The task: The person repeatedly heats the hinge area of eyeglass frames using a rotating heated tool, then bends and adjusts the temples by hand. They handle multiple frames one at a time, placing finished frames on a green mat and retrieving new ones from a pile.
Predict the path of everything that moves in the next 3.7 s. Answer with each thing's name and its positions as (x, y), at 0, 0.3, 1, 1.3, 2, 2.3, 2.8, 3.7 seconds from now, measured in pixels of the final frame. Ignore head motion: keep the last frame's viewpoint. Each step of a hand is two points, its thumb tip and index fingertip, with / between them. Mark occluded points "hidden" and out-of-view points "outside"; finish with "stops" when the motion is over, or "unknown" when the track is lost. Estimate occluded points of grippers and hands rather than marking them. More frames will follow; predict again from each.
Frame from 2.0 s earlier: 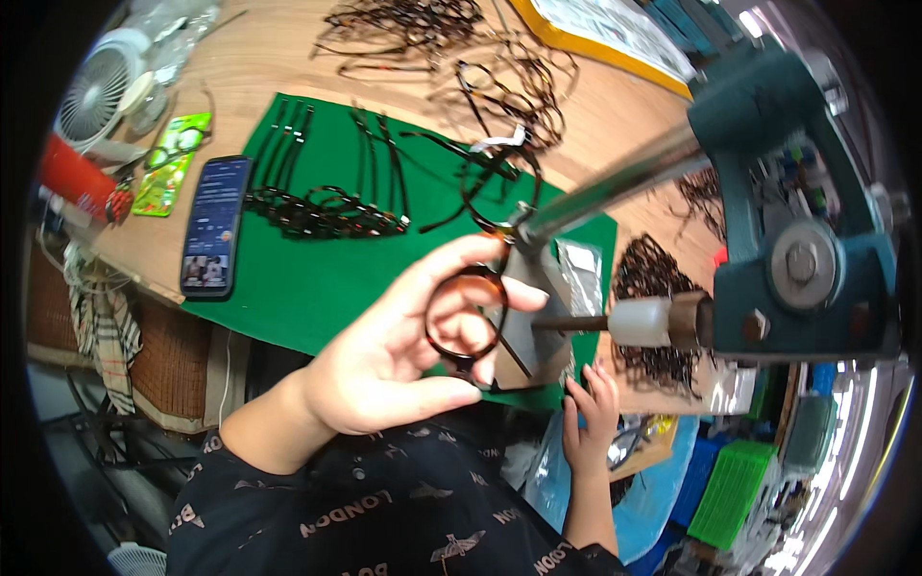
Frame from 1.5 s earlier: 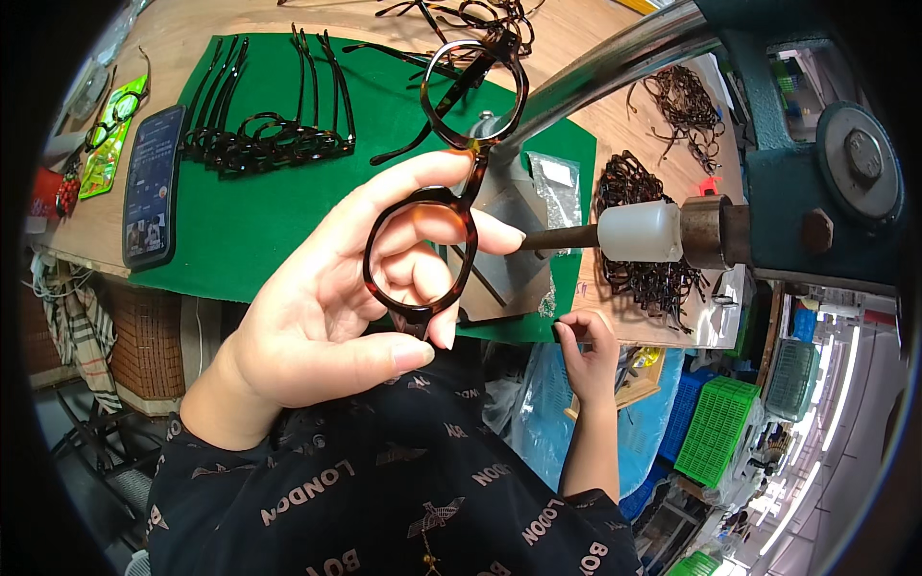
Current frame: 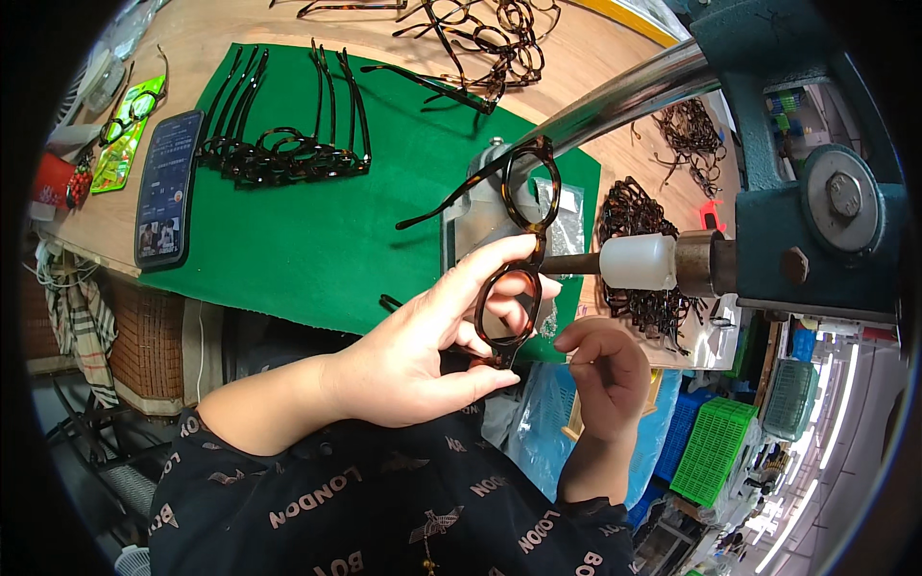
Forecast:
left hand: (496, 382)/(526, 237) (489, 377)/(514, 229) (491, 381)/(521, 236) (493, 384)/(525, 241) (495, 382)/(526, 241) (493, 381)/(524, 240) (502, 372)/(533, 255) (509, 377)/(528, 250)
right hand: (567, 357)/(573, 354) (559, 344)/(566, 343) (576, 346)/(581, 344) (559, 347)/(564, 345) (554, 345)/(559, 343) (565, 348)/(568, 343) (517, 369)/(529, 364) (519, 360)/(532, 355)

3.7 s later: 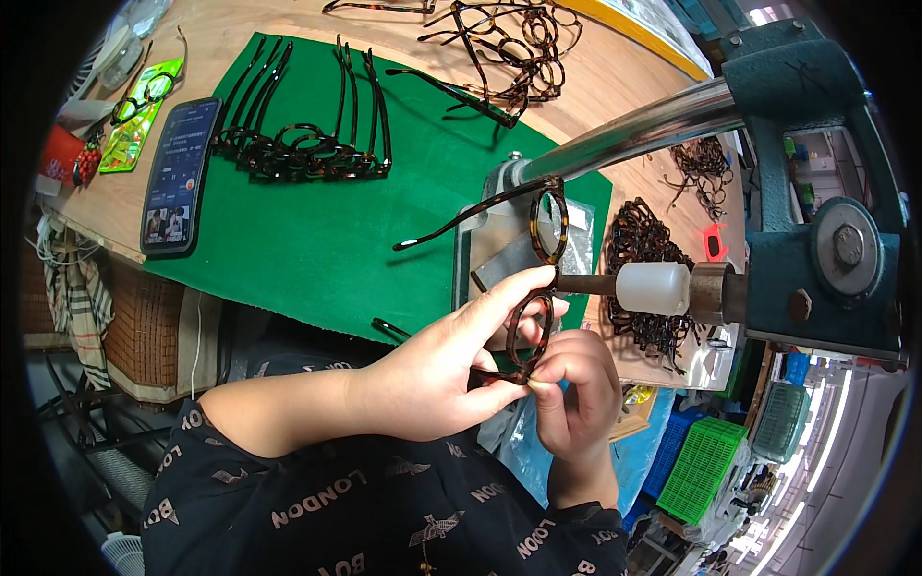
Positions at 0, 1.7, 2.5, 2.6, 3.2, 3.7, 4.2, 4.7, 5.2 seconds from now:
round tortoiseshell eyeglass frame: (547, 276) (656, 196) (502, 247) (486, 272) (465, 367) (483, 380) (494, 385) stops
left hand: (516, 389)/(542, 268) (671, 337)/(662, 180) (505, 354)/(517, 216) (522, 370)/(521, 298) (526, 436)/(523, 436) (533, 442)/(536, 431) (528, 442)/(533, 430) stops

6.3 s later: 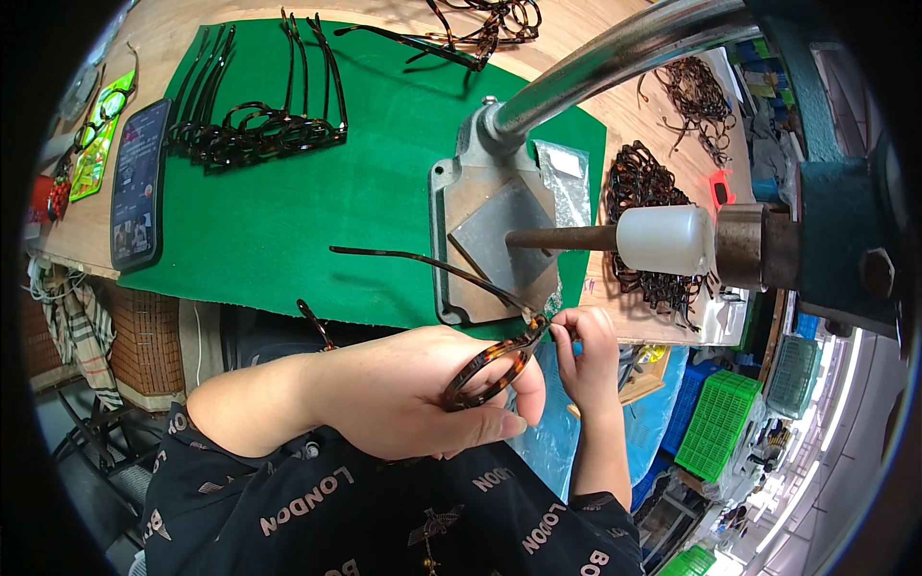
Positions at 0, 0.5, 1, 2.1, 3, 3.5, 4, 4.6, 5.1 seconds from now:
round tortoiseshell eyeglass frame: (486, 377) (483, 376) (491, 387) (485, 406) (486, 401) (486, 397) stops
left hand: (523, 435)/(522, 422) (520, 434)/(522, 421) (521, 436)/(524, 437) (532, 441)/(531, 452) (539, 443)/(538, 452) (545, 433)/(546, 443) stops
right hand: (557, 328)/(562, 326) (563, 325)/(567, 321) (565, 341)/(573, 339) (541, 341)/(552, 337) (531, 337)/(519, 309) (538, 325)/(517, 307) (539, 326)/(518, 304) (541, 322)/(521, 309) (542, 315)/(514, 299)

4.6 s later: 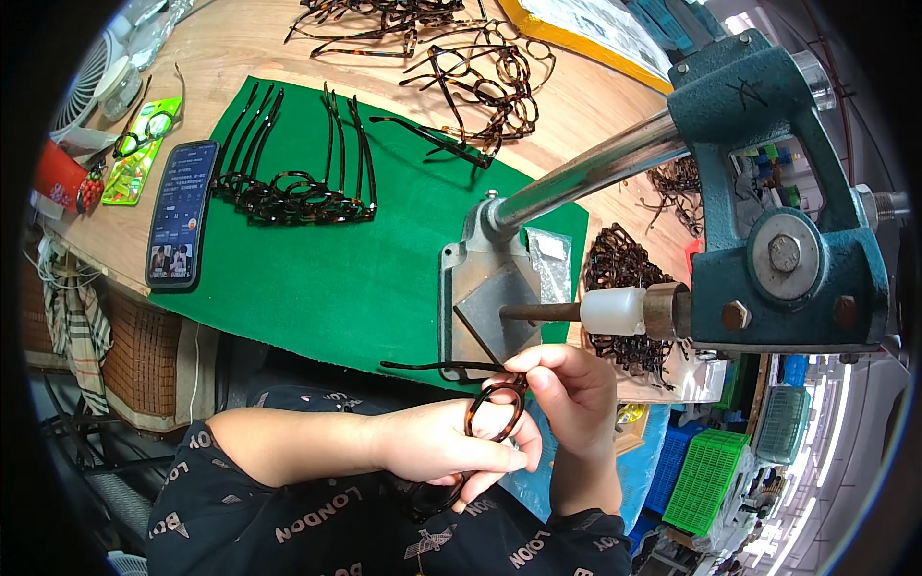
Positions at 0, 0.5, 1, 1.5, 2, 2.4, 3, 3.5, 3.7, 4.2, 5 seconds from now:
round tortoiseshell eyeglass frame: (483, 429) (482, 428) (487, 421) (519, 414) (596, 368) (615, 369) (636, 369) (568, 343) (476, 300) (400, 229) hidden
small nested stack of eyeglass frames: (294, 187) (294, 187) (294, 187) (294, 187) (294, 187) (294, 187) (294, 187) (294, 187) (294, 187) (294, 187) (330, 372)
left hand: (524, 459)/(528, 470) (526, 457)/(528, 467) (533, 437)/(540, 453) (570, 436)/(573, 452) (655, 371)/(648, 408) (677, 363)/(664, 412) (680, 364)/(682, 398) (619, 361)/(576, 403) (510, 325)/(457, 328) (431, 273)/(371, 278) (360, 417)/(379, 372)
right hand: (526, 375)/(511, 365) (527, 369)/(505, 357) (565, 364)/(513, 338) (618, 404)/(566, 316) (667, 415)/(643, 365) (692, 400)/(669, 377) unknown

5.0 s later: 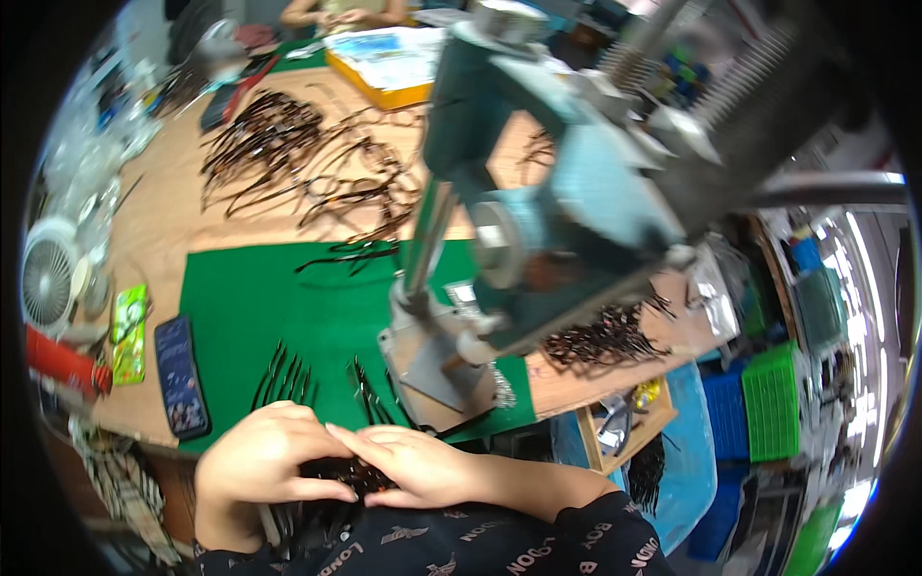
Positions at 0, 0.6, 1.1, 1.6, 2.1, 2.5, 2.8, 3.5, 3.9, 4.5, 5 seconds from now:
large bundle of tortoiseshell frames: (605, 331) (605, 331) (605, 331) (605, 331) (605, 331) (602, 303) (580, 298) (657, 355) (657, 435) (632, 433) (632, 433)
wooden tool drawer: (625, 422) (625, 422) (625, 422) (626, 423) (628, 398) hidden hidden hidden hidden hidden hidden
loose tangle of eyeglass frames: (360, 204) (372, 185) (319, 229) (319, 229) (319, 229) hidden hidden hidden hidden hidden (327, 200)
left hand: (347, 487)/(350, 450) (354, 232)/(362, 223) (426, 442)/(441, 408) (569, 384)/(589, 334) (581, 367)/(574, 326) (570, 349)/(568, 307) (558, 318)/(500, 297) (641, 354)/(631, 306) (647, 427)/(640, 396) (579, 511)/(583, 482) (324, 232)/(302, 197)
right hand: (385, 503)/(343, 426) (656, 304)/(675, 302) (624, 277)/(631, 292) (664, 427)/(656, 426) (656, 383)/(624, 377) (669, 310)/(681, 310) (611, 284)/(616, 294) (679, 390)/(677, 384) (666, 457)/(660, 463) (653, 402)/(654, 395) (572, 413)/(571, 399)

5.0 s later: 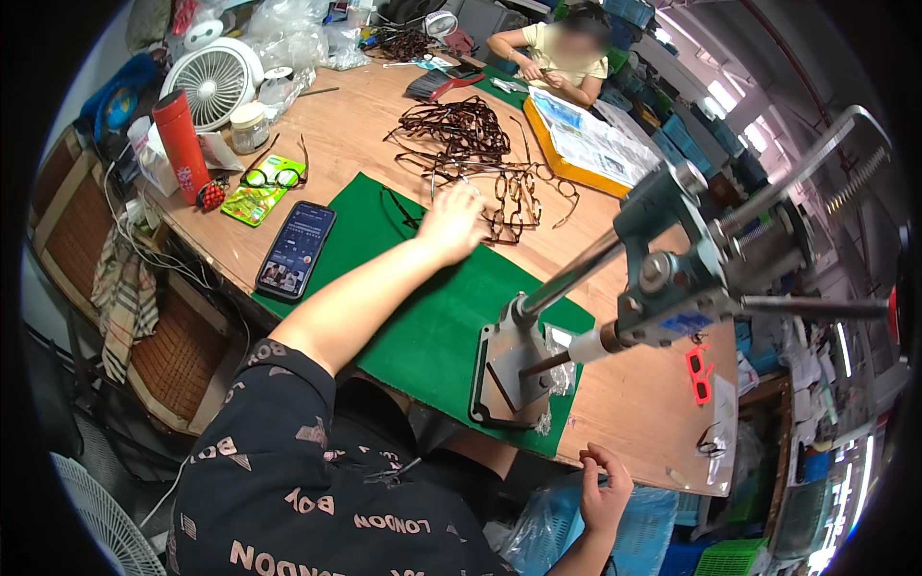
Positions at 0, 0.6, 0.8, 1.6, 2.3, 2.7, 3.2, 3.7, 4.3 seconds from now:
round tortoiseshell eyeglass frame: hidden hidden (447, 239) (466, 231) (490, 305) (493, 311) (505, 321) stops
loose tangle of eyeglass frames: (504, 209) (492, 241) (449, 268) (438, 248) stops
left hand: (479, 230)/(480, 195) (528, 241)/(509, 235) (436, 294)/(426, 283) (419, 256)/(443, 234) (467, 365)/(459, 304) (480, 377)/(477, 300) (484, 405)/(496, 309) (487, 408)/(499, 315) (483, 413)/(501, 321)
right hand: (588, 460)/(592, 449) (534, 436)/(537, 421) (495, 427)/(498, 410) (483, 431)/(531, 373) (539, 449)/(545, 445) (537, 445)/(541, 442) (537, 448)/(542, 445) (537, 450)/(542, 445) (547, 444)/(550, 440)

